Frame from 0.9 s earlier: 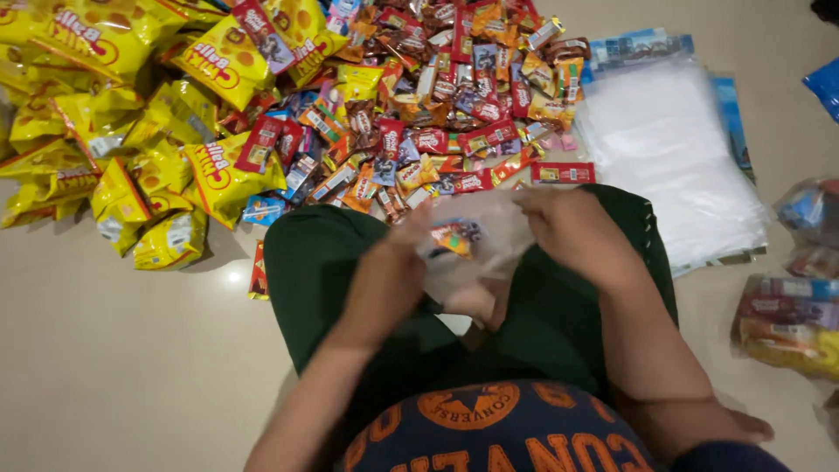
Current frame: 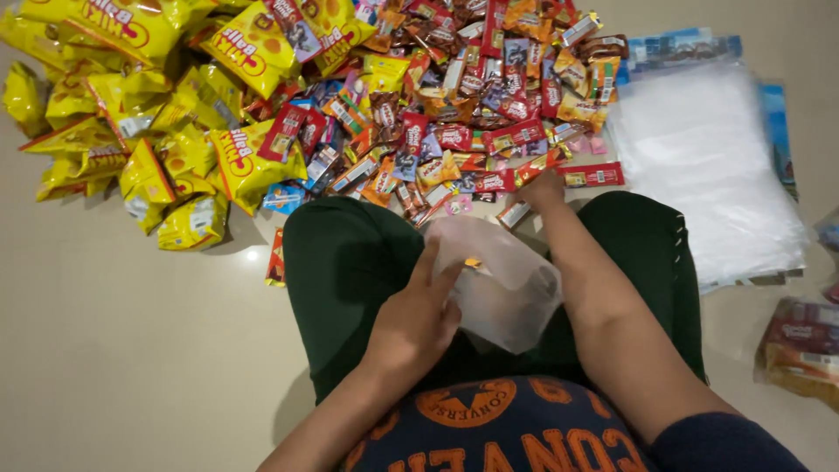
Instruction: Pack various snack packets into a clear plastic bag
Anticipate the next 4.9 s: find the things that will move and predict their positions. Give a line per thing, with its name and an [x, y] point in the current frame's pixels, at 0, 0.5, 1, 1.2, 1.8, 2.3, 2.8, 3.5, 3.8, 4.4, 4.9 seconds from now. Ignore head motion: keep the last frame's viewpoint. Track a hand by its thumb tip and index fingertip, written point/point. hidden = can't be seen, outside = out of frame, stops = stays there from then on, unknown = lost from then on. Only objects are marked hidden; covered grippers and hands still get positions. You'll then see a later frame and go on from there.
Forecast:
clear plastic bag: [496, 285] [506, 275] [488, 283] [491, 267] [503, 275] [507, 267] [499, 264] [510, 253] [500, 260] [506, 261] [499, 263]
long orange snack packet: [518, 210] [585, 164] hidden hidden hidden hidden hidden hidden hidden hidden hidden
small pink candy: [596, 144] [596, 144] [596, 144] [596, 144] [596, 144] [584, 142] [586, 157] [592, 207] hidden hidden hidden
left hand: [448, 308]/[466, 268] [436, 285]/[452, 223] [433, 293]/[446, 226] [437, 299]/[451, 238] [441, 301]/[452, 241] [444, 301]/[458, 234] [440, 289]/[462, 230] [454, 263]/[464, 197] [448, 271]/[451, 208] [444, 288]/[469, 236] [436, 288]/[458, 237]
right hand: [511, 202]/[538, 183] [610, 179]/[610, 157] [487, 264]/[478, 245] [548, 262]/[517, 233] [635, 170]/[622, 159] [573, 147]/[575, 144] [583, 150]/[597, 146] [589, 213]/[590, 195] [574, 116]/[571, 101] [567, 153]/[569, 151] [575, 149]/[601, 139]

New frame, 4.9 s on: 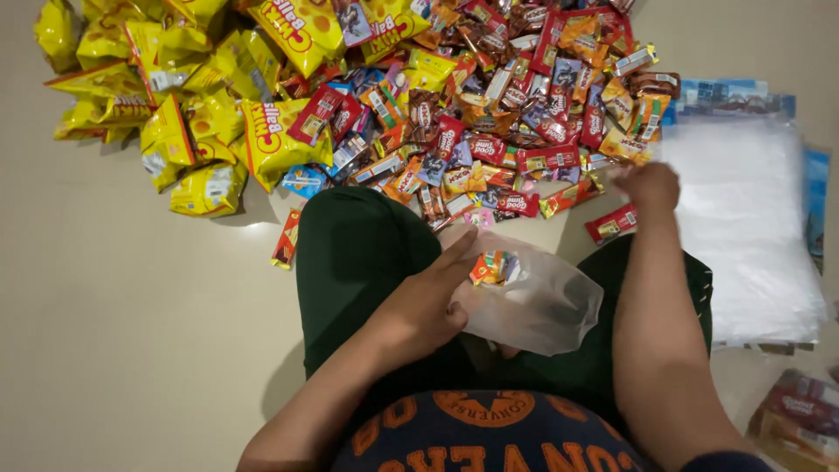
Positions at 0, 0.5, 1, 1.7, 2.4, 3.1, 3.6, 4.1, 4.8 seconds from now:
clear plastic bag: [527, 294] [520, 301] [509, 284] [519, 306] [508, 317] [515, 292] [528, 286] [656, 195] outside
yellow Chiki Balls bag: [285, 138] [285, 138] [286, 131] [443, 225] [626, 261] [523, 300] [508, 267] [599, 224] outside
small pink candy: [616, 177] [496, 277] hidden hidden hidden hidden hidden hidden hidden
left hand: [457, 308]/[488, 258] [464, 295]/[496, 238] [267, 145]/[252, 159] [381, 236]/[390, 205] [461, 301]/[468, 269] [458, 301]/[462, 242] [461, 301]/[473, 243] [470, 288]/[450, 251] [493, 329]/[510, 305]
right hand: [612, 180]/[640, 175] [521, 292]/[529, 257] [546, 270]/[535, 244] [565, 325]/[643, 222] [643, 325]/[695, 277] [564, 331]/[583, 283] [556, 343]/[569, 254] [698, 228]/[662, 221] outside

